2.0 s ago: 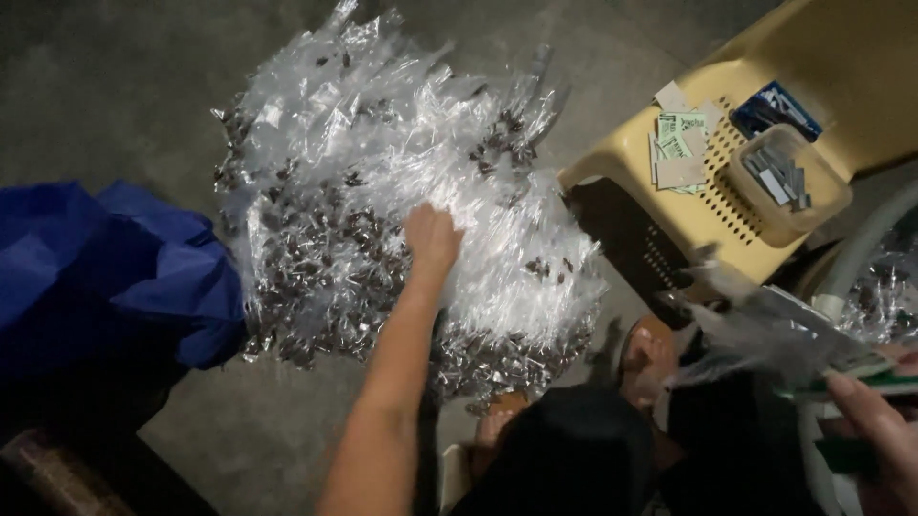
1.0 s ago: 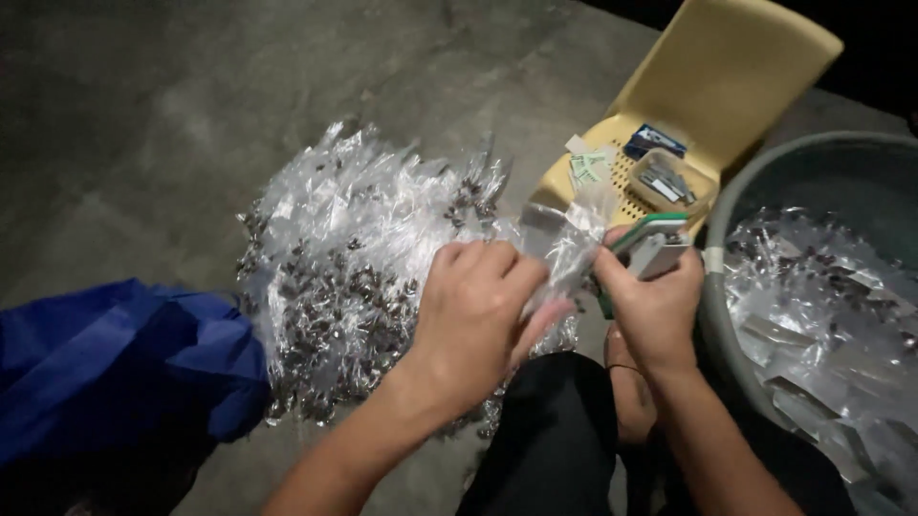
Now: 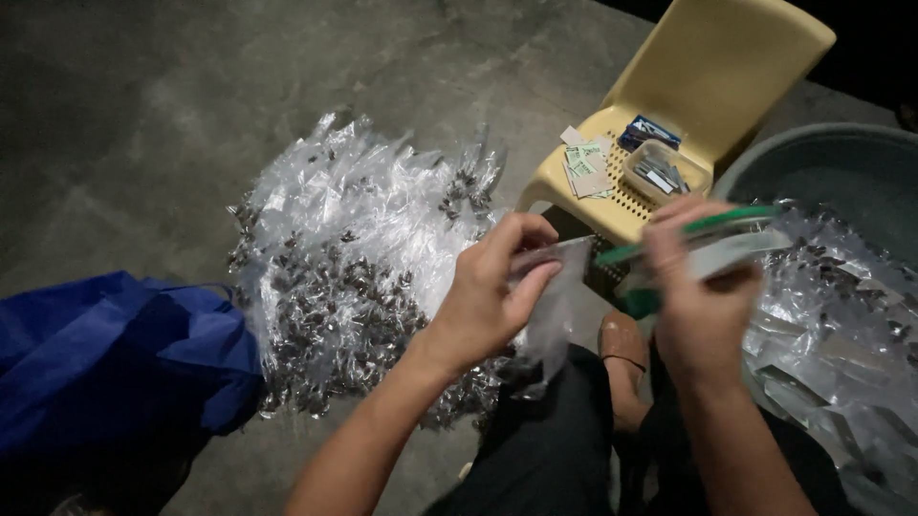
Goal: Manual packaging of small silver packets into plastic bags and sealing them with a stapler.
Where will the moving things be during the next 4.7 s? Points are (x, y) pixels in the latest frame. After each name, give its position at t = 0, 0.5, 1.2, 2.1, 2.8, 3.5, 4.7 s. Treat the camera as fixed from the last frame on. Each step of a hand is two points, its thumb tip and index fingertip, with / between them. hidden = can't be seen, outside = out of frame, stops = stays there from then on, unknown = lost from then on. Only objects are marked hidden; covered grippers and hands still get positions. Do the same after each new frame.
green and white stapler: (696, 251) (640, 215) (704, 231) (644, 282) (667, 291) (676, 295) (837, 347)
bundle of clear plastic packets: (551, 301) (567, 322) (553, 303) (581, 294) (611, 308) (610, 324) (802, 378)
left hand: (558, 272)/(557, 247) (579, 292)/(566, 270) (552, 285)/(531, 267) (564, 295)/(551, 275) (582, 330)/(588, 261) (598, 334)/(606, 235) (555, 329)/(559, 315)
right hand: (647, 230)/(663, 228) (608, 178)/(617, 215) (667, 211)/(663, 225) (614, 298)/(625, 276) (617, 323)/(639, 298) (638, 323)/(662, 291) (836, 361)/(853, 355)

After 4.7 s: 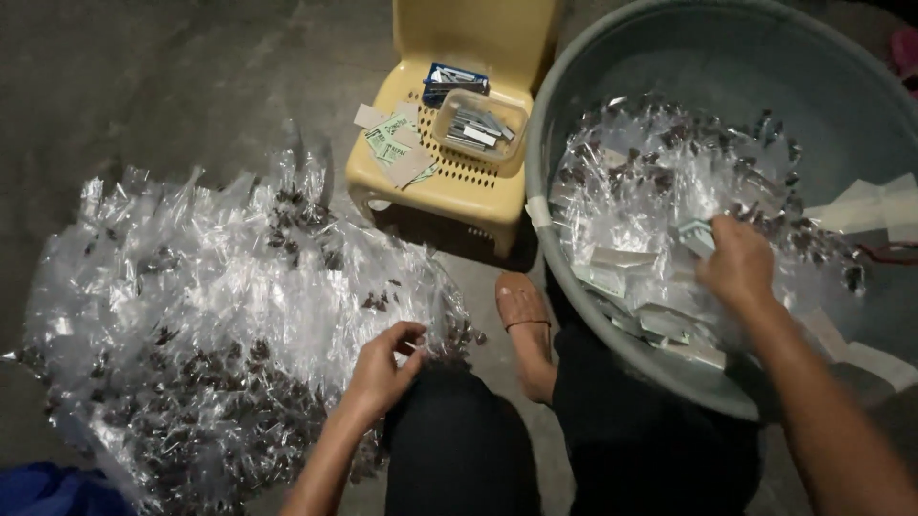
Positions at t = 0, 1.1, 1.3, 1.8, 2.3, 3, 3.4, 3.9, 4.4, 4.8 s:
green and white stapler: (697, 238) (663, 229) (652, 226) (489, 301) (586, 258) (495, 290) (416, 350) (442, 410) (467, 322) (419, 295)
green printed label card: (406, 163) (395, 144) (380, 202) (387, 345) (550, 242) (403, 339) (263, 434) outside (285, 478) (329, 438)
bundle of clear plastic packets: hidden hidden hidden hidden hidden (294, 373) (312, 428) outside (340, 455) (375, 433)
left hand: (424, 348)/(425, 329) (390, 171)/(392, 171) (421, 219)/(405, 221) (383, 342)/(383, 321) (337, 327)/(322, 332) (291, 353)/(295, 354) (288, 505)/(277, 474) outside (349, 420)/(331, 431) (382, 399)/(353, 395)
right hand: (700, 252)/(711, 242) (717, 217)/(720, 212) (590, 247)/(601, 227) (457, 336)/(462, 307) (561, 247)/(567, 232) (449, 320)/(458, 295) (359, 376)/(368, 361) (366, 433)/(392, 404) (427, 284)/(430, 285) (389, 257)/(400, 269)

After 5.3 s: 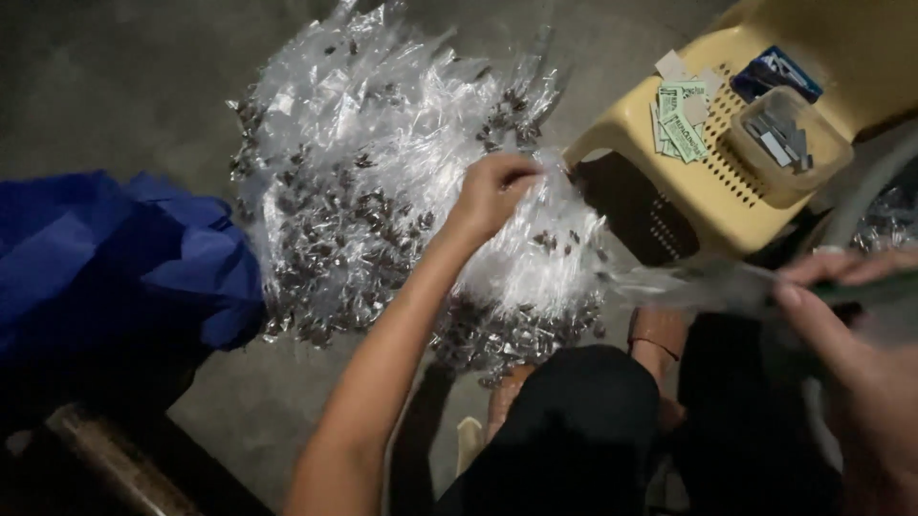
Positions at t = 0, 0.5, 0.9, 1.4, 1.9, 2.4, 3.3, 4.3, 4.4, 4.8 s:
green and white stapler: (853, 308) (851, 305) (711, 307) (859, 361) (828, 360) (732, 249) (856, 345) (706, 293) (736, 294) (820, 393)
green printed label card: (724, 280) (703, 291) (616, 295) (664, 331) (650, 315) hidden hidden hidden hidden hidden
bundle of clear plastic packets: (688, 290) (688, 305) (618, 319) (649, 371) (634, 362) (616, 341) (726, 318) (624, 297) (628, 312) (657, 408)
left hand: (536, 186)/(545, 177) (492, 228)/(477, 233) (572, 234)/(546, 224) (660, 353)/(677, 297) (611, 333)/(637, 312) (643, 333)/(627, 323) (486, 199)/(497, 193) (608, 290)/(602, 260) (649, 364)/(640, 320) (641, 368)/(693, 404)
right hand: (787, 293)/(842, 280) (747, 301)/(774, 292) (658, 307)/(687, 297) (725, 340)/(781, 324) (707, 326)/(774, 326) (743, 203)/(716, 230) (808, 334)/(834, 315) (647, 290)/(680, 279) (667, 285)/(698, 276) (686, 368)/(748, 360)

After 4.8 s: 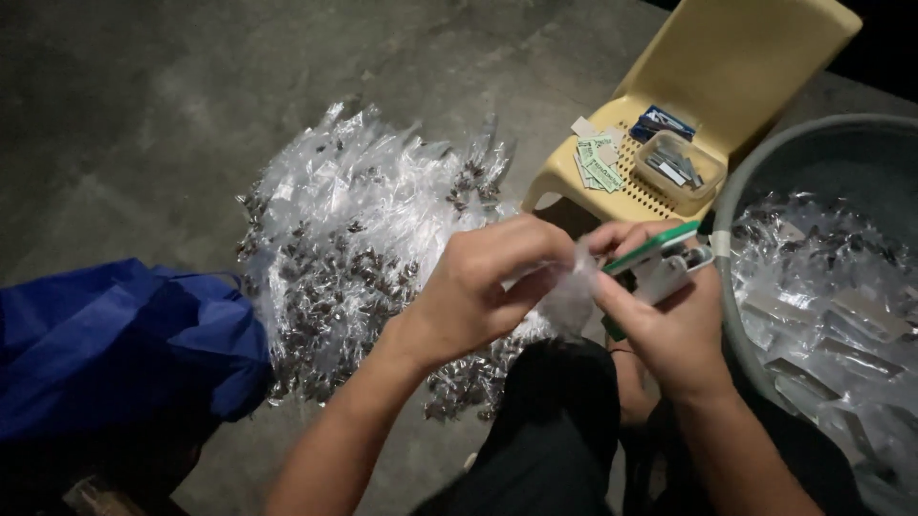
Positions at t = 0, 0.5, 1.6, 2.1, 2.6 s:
green and white stapler: (660, 265) (671, 252) (641, 234) (678, 262) (627, 290)
bundle of clear plastic packets: (568, 294) (555, 294) (570, 300) (556, 271) (574, 271)
left hand: (551, 267)/(573, 266) (556, 268)/(554, 243) (571, 287)/(561, 270) (549, 263)/(526, 242) (587, 321)/(558, 240)
right hand: (587, 274)/(617, 255) (604, 239)/(633, 237) (637, 188)/(619, 215) (619, 270)/(637, 257) (582, 286)/(610, 279)

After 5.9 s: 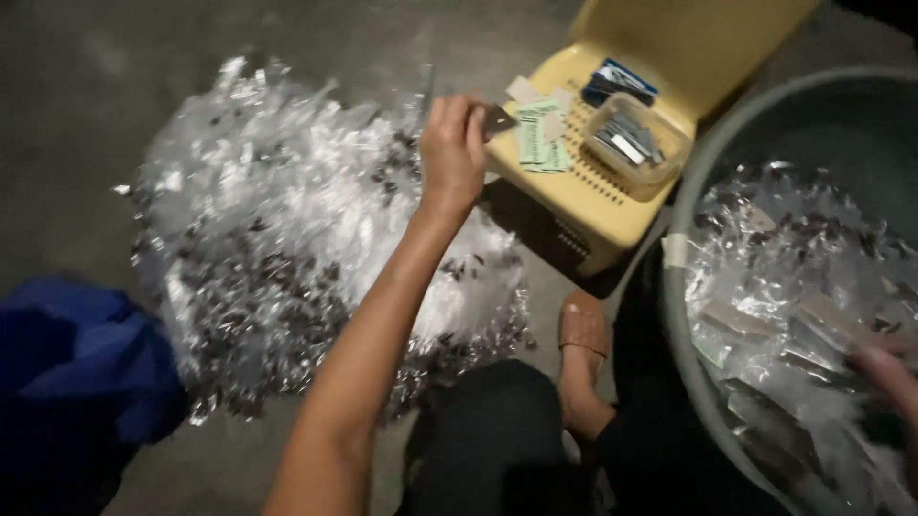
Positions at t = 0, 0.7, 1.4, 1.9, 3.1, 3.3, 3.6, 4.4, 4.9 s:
green and white stapler: (882, 409) (679, 291) (623, 297) (646, 310) (599, 299) (604, 293) (667, 301) (714, 314) (565, 353)
green printed label card: (491, 122) (583, 286) (538, 291) (501, 285) (501, 393) (497, 374) (551, 290) (594, 302) (488, 346)
bundle of clear plastic packets: hidden hidden (391, 270) (512, 290) (496, 424) (499, 438) (530, 334) (575, 331) (493, 371)
left hand: (475, 110)/(485, 110) (394, 227)/(400, 217) (396, 248)/(397, 249) (461, 462)/(425, 414) (520, 405)/(513, 389) (526, 392)/(510, 360) (547, 318)/(553, 277) (401, 273)/(396, 278) (389, 284)/(377, 256)
right hand: (867, 348)/(838, 348) (612, 299)/(638, 282) (573, 308)/(591, 283) (556, 307)/(601, 289) (572, 266)/(572, 299) (565, 229)/(574, 261) (591, 306)/(612, 281) (640, 317)/(667, 299) (522, 362)/(543, 346)

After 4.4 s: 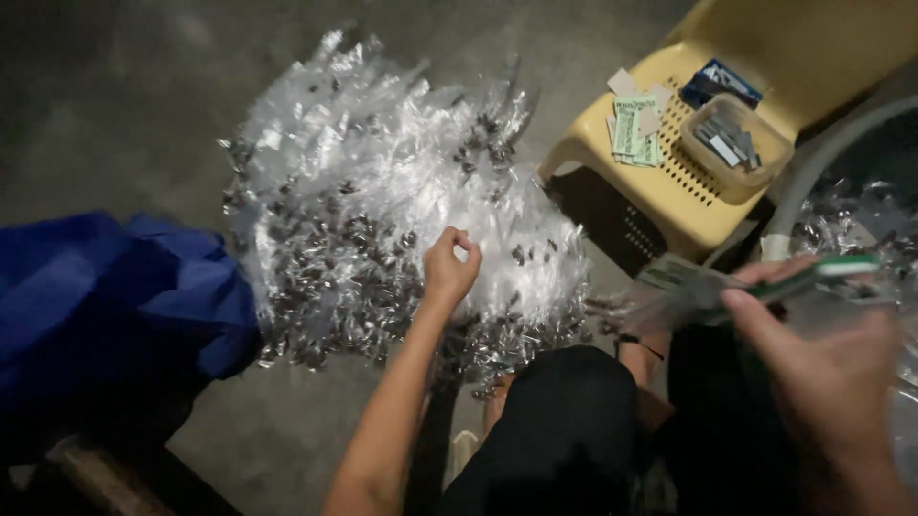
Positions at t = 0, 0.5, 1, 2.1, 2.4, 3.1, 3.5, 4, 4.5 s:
green and white stapler: (810, 294) (661, 315) (798, 334) (661, 242) (769, 253) (830, 297) (763, 286) (689, 294) (732, 346)
green printed label card: (686, 277) (585, 303) (628, 306) (582, 269) (573, 262) (620, 267) (644, 270) hidden hidden
bundle of clear plastic packets: (663, 302) (587, 326) (629, 339) (564, 379) (562, 294) (704, 264) (639, 295) (597, 298) (588, 387)
left hand: (471, 247)/(466, 251) (497, 239)/(495, 212) (627, 371)/(595, 244) (589, 333)/(582, 320) (548, 270)/(556, 241) (490, 267)/(484, 251) (471, 221)/(473, 224) (568, 325)/(575, 320) (626, 363)/(658, 397)
right hand: (730, 294)/(763, 277) (615, 321)/(642, 305) (682, 330)/(733, 307) (636, 187)/(635, 238) (752, 192)/(722, 219) (778, 281)/(817, 271) (692, 290)/(712, 275) (619, 292)/(655, 279) (617, 329)/(673, 316)

